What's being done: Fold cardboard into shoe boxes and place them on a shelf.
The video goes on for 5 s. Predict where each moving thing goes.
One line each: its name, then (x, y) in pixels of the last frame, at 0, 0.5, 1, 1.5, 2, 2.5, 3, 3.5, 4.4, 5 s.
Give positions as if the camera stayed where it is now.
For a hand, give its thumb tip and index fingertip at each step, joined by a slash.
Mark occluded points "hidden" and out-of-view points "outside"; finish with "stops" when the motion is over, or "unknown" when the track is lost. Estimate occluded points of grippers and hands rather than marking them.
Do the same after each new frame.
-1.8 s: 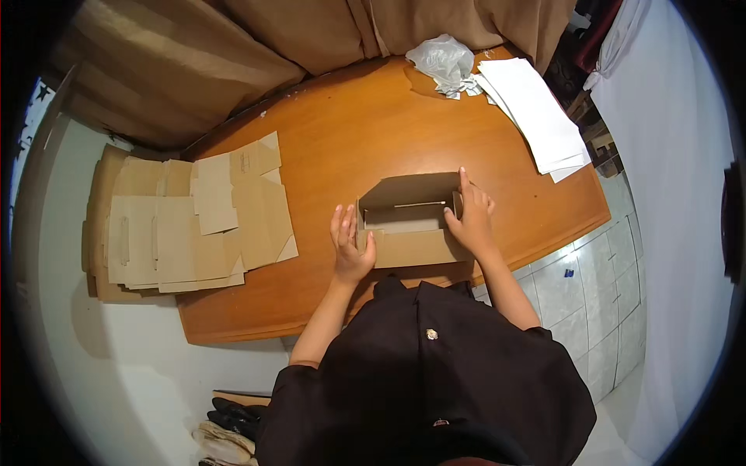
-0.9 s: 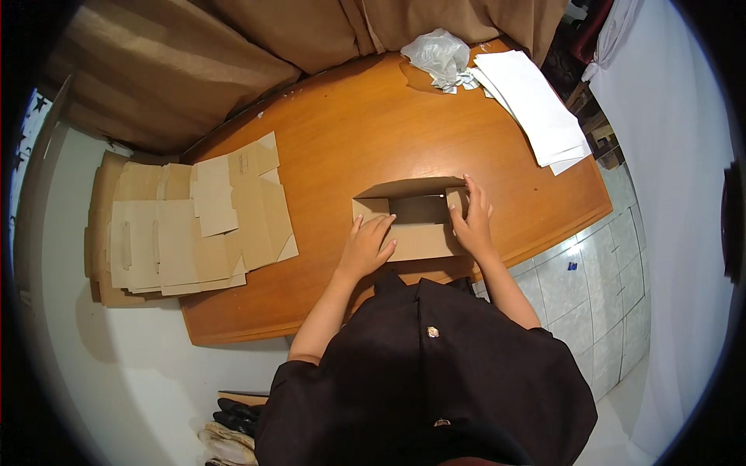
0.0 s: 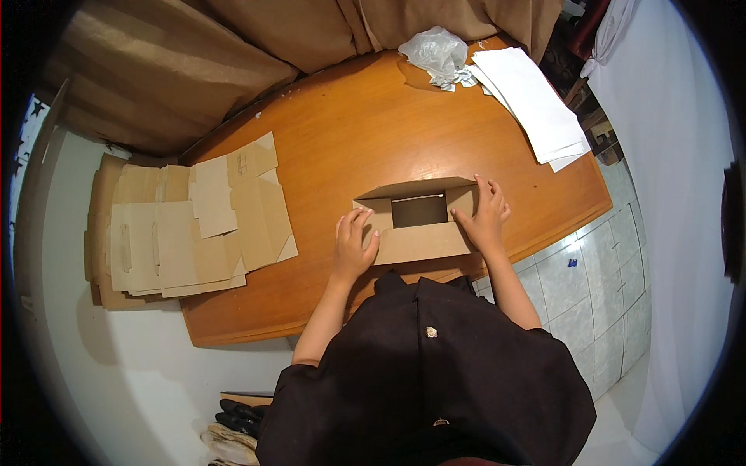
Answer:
brown cardboard shoe box: (416, 221) (419, 226) (419, 227) (420, 225) (412, 172) (415, 181) (417, 191) (409, 180) (409, 169) (353, 171)
white paper sheet: (533, 103) (533, 103) (533, 103) (533, 103) (533, 103) (533, 103) (533, 103) (533, 103) (535, 102) (541, 149)
left hand: (375, 233)/(369, 213) (366, 206)/(347, 185) (388, 217)/(354, 187) (347, 202)/(347, 203) (300, 175)/(318, 156) (364, 213)/(348, 190) (376, 230)/(350, 197) (366, 229)/(363, 199) (397, 186)/(386, 172) (497, 183)/(502, 165)
right hand: (456, 213)/(479, 178) (468, 197)/(477, 184) (452, 211)/(476, 180) (492, 188)/(495, 182) (533, 150)/(494, 147) (481, 189)/(485, 171) (482, 200)/(479, 181) (463, 187)/(464, 171) (530, 154)/(535, 158) (524, 177)/(526, 164)

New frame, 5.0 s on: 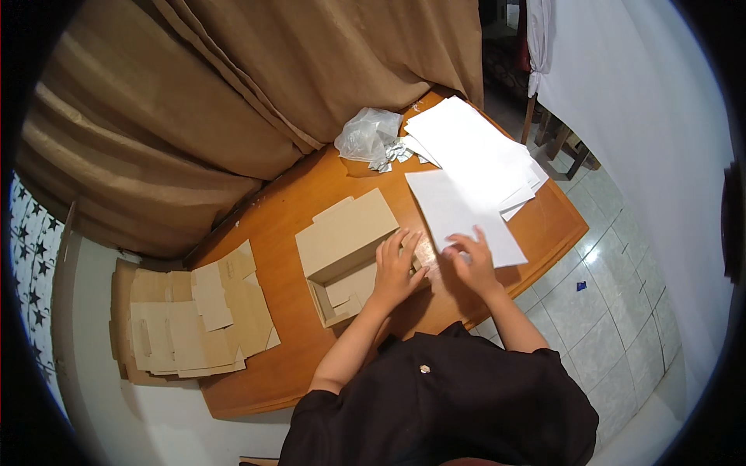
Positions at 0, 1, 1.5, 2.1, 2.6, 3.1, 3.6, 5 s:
white paper sheet: (466, 216) (363, 274) (366, 270) (384, 281) (383, 280) (365, 277) (371, 278) (363, 286)
small silica gel packet: hidden hidden hidden hidden (437, 232) (462, 258) (443, 264) (382, 271)
left hand: (424, 265)/(422, 247) (340, 330)/(342, 319) (381, 292)/(391, 271) (390, 294)/(398, 285) (382, 296)/(390, 277) (366, 309)/(368, 303) (358, 279)/(342, 251) (364, 303)/(366, 301)
right hand: (449, 252)/(448, 239) (419, 280)/(430, 253) (435, 235)/(441, 217) (427, 177)/(425, 167) (438, 236)/(438, 229) (458, 261)/(457, 259) (443, 265)/(443, 251) (380, 276)/(382, 257)

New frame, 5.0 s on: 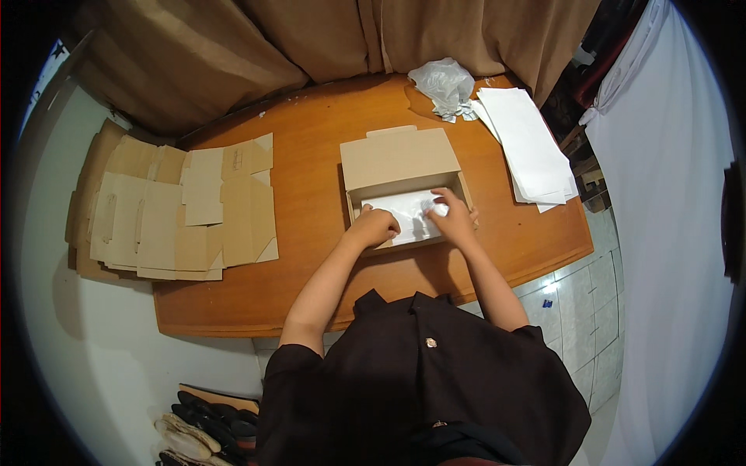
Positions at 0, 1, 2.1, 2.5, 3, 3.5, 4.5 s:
brown cardboard shoe box: (406, 189) (409, 194) (418, 216) (403, 215) (393, 217) (391, 237) (380, 433)
small silica gel packet: (434, 209) (418, 217) hidden hidden hidden hidden hidden
left hand: (394, 237)/(395, 235) (375, 251)/(376, 245) (393, 251)/(369, 230) (364, 240)/(363, 231) (386, 259)/(370, 244) (375, 273)/(354, 254) outside/(363, 461)
right hand: (429, 213)/(435, 196) (473, 155)/(468, 150) (458, 247)/(476, 224) (466, 242)/(462, 242) (458, 227)/(462, 208) (446, 272)/(440, 266) (457, 453)/(440, 420)

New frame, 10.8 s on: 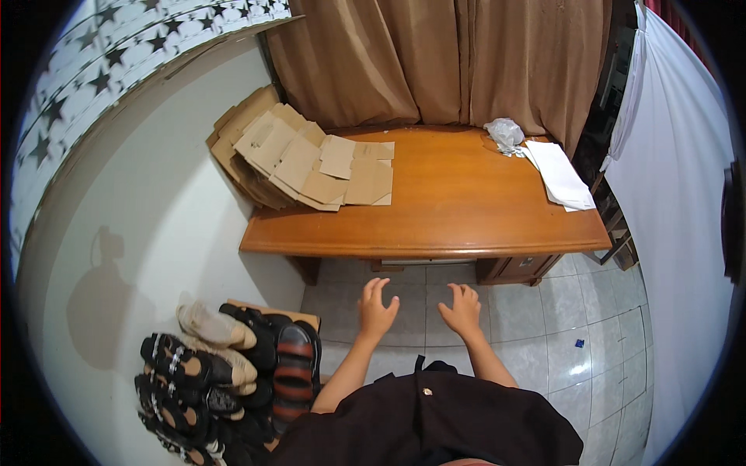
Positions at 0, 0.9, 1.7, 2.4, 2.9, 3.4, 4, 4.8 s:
brown cardboard shoe box: (361, 170) (372, 158) (426, 171) (426, 166) (431, 173) (429, 175) (425, 175) (412, 155)
left hand: (397, 299)/(387, 282) (395, 212)/(379, 198) (388, 218)/(387, 219) (399, 207)/(375, 189) (407, 220)/(382, 197) (395, 212)/(382, 195) (391, 223)/(388, 209) (385, 155)/(387, 162)
right hand: (442, 305)/(451, 284) (426, 228)/(437, 216) (440, 221)/(451, 212) (467, 207)/(484, 203) (485, 217)/(500, 218) (486, 223)/(493, 224) (482, 231)/(484, 230) (453, 204)/(475, 177)

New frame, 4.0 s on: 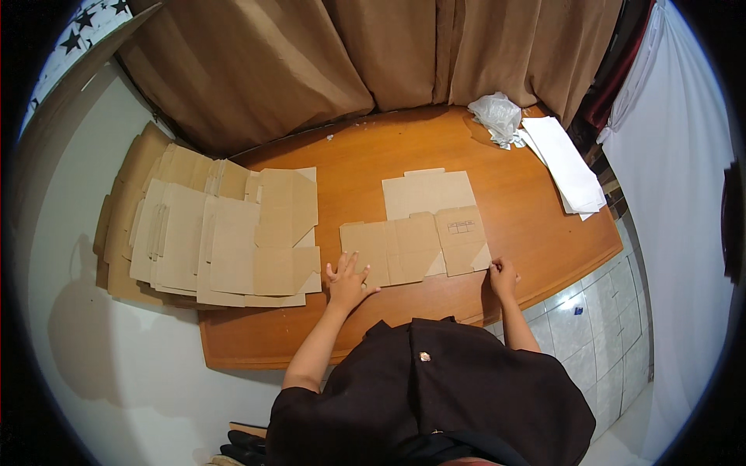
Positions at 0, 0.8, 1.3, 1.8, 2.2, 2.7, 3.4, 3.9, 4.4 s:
brown cardboard shoe box: (420, 235) (412, 250) (406, 289) (406, 288) (384, 287) (399, 292) (401, 281) (397, 253) (431, 250)
left hand: (378, 290)/(366, 268) (355, 233)/(358, 234) (363, 265)/(365, 268) (330, 268)/(341, 267) (326, 260)/(343, 258) (334, 269)/(348, 272) (333, 244)/(348, 249) (308, 248)/(324, 243) (357, 247)/(366, 241)
right hand: (492, 267)/(493, 265) (460, 257)/(485, 212) (466, 239)/(450, 234) (471, 260)/(458, 250) (459, 249)/(452, 239) (463, 250)/(453, 252) (451, 230)/(447, 236) (474, 227)/(467, 225) (482, 247)/(486, 228)

